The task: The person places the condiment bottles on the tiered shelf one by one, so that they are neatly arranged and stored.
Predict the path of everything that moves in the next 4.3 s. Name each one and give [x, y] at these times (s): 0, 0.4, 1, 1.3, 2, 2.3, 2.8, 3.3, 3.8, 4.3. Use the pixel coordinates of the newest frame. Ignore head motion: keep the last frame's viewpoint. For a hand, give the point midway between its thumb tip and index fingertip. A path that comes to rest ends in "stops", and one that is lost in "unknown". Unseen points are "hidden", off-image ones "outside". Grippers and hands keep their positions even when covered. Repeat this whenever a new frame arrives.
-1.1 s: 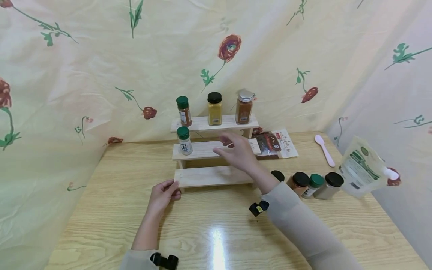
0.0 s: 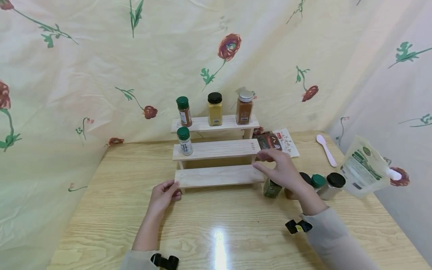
black-capped jar of green herbs: [272, 188] [272, 188] [274, 184] [275, 185] [275, 173] [270, 165] [259, 154] [247, 149] [234, 140] [220, 138]
right hand: [262, 160] [274, 166] [280, 179] [281, 179] [282, 167] [279, 158] [267, 147] [254, 140] [240, 131] [225, 128]

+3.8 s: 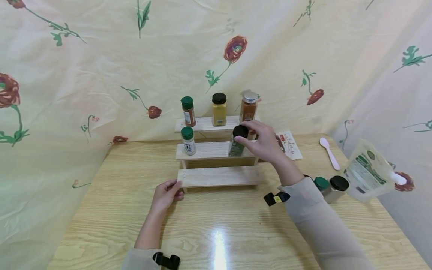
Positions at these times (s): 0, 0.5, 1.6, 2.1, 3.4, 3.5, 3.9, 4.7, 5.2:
black-capped jar of green herbs: [238, 141] [224, 139] [220, 139] stops
right hand: [244, 132] [229, 128] [233, 133] [248, 141] [294, 157] [296, 159] [304, 167] [307, 183] [307, 185]

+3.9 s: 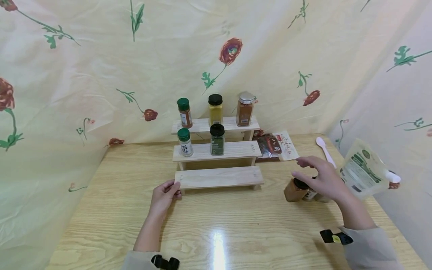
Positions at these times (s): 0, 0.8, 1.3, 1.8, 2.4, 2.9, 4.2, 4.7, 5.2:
black-capped jar of reddish-brown spice: [296, 189] [297, 188] [296, 188] [290, 181] [286, 164] [276, 150] [248, 139] stops
right hand: [301, 167] [305, 183] [304, 184] [299, 175] [295, 157] [286, 143] [254, 131] [267, 138] [285, 149]

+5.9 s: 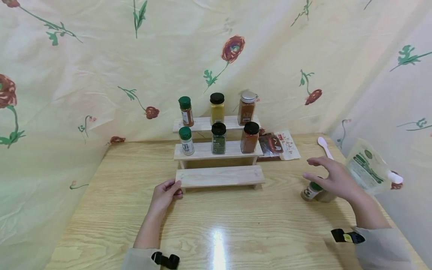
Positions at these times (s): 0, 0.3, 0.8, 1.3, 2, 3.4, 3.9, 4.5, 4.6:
small green-capped bottle of pepper: [313, 191] [313, 191] [313, 188] [302, 178] [274, 166] [225, 167] [210, 166] [204, 166] [204, 166]
right hand: [313, 168] [320, 177] [321, 182] [310, 174] [281, 158] [231, 160] [215, 159] stops

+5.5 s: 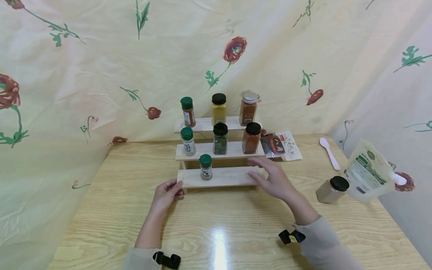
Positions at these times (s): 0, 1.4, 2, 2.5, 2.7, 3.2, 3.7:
black-capped jar of beige powder: [332, 190] [332, 190] [332, 190] [328, 190] [320, 188] [298, 180] [279, 172]
right hand: [255, 167] [323, 172] [340, 179] [335, 183] [327, 182] [305, 173] [286, 165]

